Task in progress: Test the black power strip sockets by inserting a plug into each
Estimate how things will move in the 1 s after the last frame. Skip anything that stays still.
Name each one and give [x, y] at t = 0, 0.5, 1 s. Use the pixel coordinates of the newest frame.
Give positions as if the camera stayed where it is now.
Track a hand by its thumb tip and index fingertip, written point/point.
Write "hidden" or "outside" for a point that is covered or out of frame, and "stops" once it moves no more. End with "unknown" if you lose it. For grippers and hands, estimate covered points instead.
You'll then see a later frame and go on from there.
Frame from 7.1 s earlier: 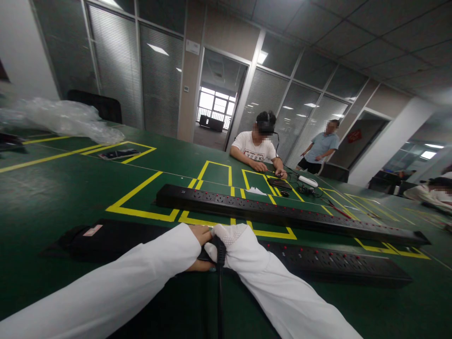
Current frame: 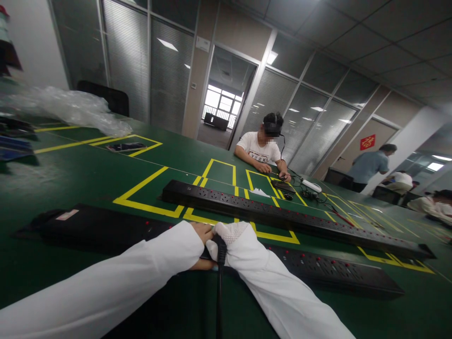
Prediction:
left hand: [213, 258]/[212, 238] [212, 262]/[216, 236] [216, 266]/[221, 243]

